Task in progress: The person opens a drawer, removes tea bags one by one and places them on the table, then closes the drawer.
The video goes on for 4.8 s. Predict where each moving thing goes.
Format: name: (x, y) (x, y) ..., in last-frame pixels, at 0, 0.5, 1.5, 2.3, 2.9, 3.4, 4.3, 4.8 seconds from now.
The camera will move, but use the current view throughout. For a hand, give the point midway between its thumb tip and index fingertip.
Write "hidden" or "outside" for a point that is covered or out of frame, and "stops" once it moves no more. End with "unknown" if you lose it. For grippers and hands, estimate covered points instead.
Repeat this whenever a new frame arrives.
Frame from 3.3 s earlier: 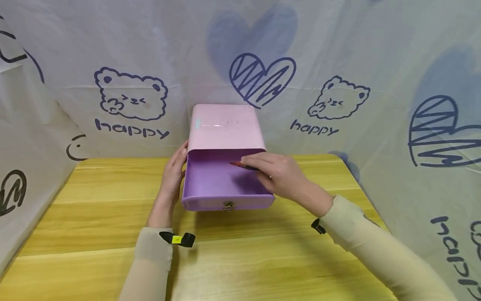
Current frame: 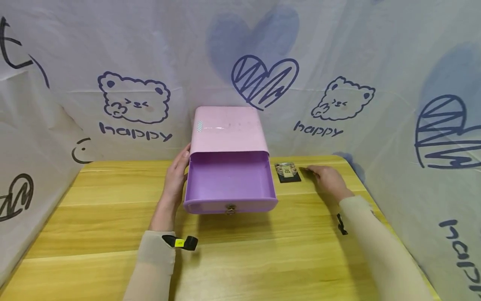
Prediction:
right hand: (305, 169) (303, 171) (304, 166) (298, 158) (279, 174) (249, 202) (223, 219) (225, 213)

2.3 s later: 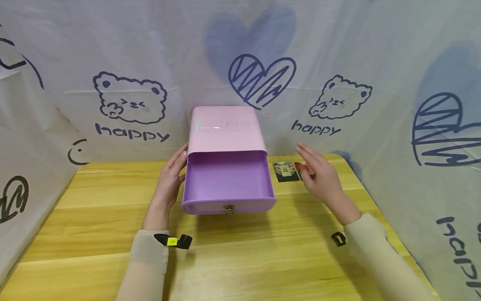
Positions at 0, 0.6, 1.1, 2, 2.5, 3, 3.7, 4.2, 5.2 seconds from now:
purple drawer with brass knob: (228, 185) (228, 185) (228, 185) (228, 184) (229, 185) (229, 185) (228, 181) (228, 175) (227, 163)
right hand: (296, 157) (276, 174) (247, 202) (221, 219) (223, 213) (222, 212) (221, 202) (223, 191) (222, 171)

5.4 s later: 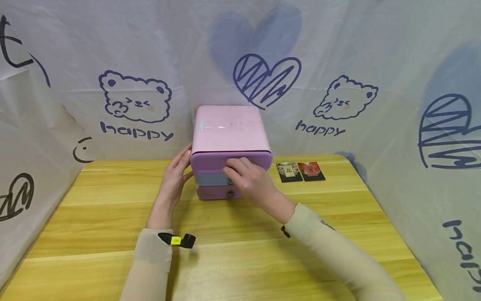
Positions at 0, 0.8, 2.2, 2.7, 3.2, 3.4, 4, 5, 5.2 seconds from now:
light blue drawer with brass knob: (223, 179) (223, 179) (223, 179) (223, 179) (229, 177) (230, 177) (229, 179) (232, 188) (232, 189)
right hand: (226, 169) (227, 165) (225, 182) (225, 184) (228, 181) (230, 180) (229, 183) (231, 198) (231, 202)

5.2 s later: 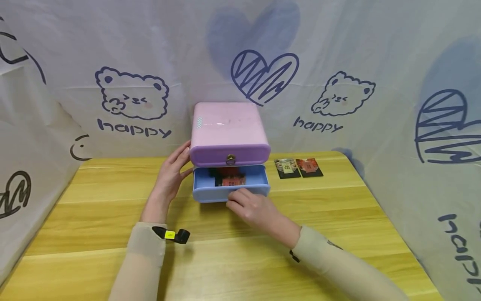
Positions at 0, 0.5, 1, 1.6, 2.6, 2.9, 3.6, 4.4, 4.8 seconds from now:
light blue drawer with brass knob: (231, 186) (231, 190) (232, 196) stops
black tea bag with salmon-pink label: (231, 181) (231, 181) (231, 181) (231, 181) (231, 181) (227, 202) (227, 201) (226, 199) (224, 193)
right hand: (229, 199) (231, 210) (232, 221) (230, 225) (233, 195) (230, 198) (228, 198) (228, 197) (227, 191)

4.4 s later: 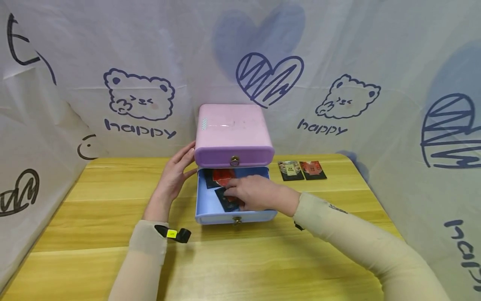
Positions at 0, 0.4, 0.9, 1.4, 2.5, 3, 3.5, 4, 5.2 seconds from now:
black tea bag with salmon-pink label: (229, 200) (228, 194) (229, 190) (236, 188) (275, 181) (300, 179) (318, 181) (325, 187) (322, 191)
right hand: (231, 198) (230, 192) (232, 187) (237, 186) (279, 180) (298, 180) (313, 181) (321, 185) (320, 193)

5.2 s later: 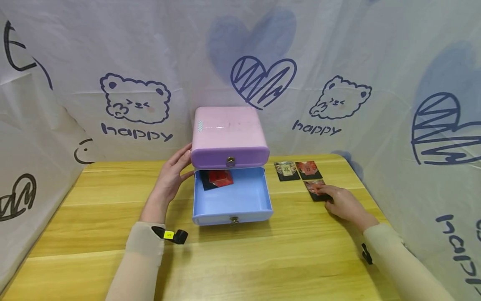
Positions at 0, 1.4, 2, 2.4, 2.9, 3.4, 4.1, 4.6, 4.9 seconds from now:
black tea bag with bright red patch: (217, 179) (217, 179) (217, 179) (217, 179) (213, 179) (212, 180) (215, 187) (216, 190) (216, 192)
right hand: (315, 193) (295, 171) (252, 181) (228, 187) (217, 191) (211, 188) (215, 188) (218, 190) (223, 191)

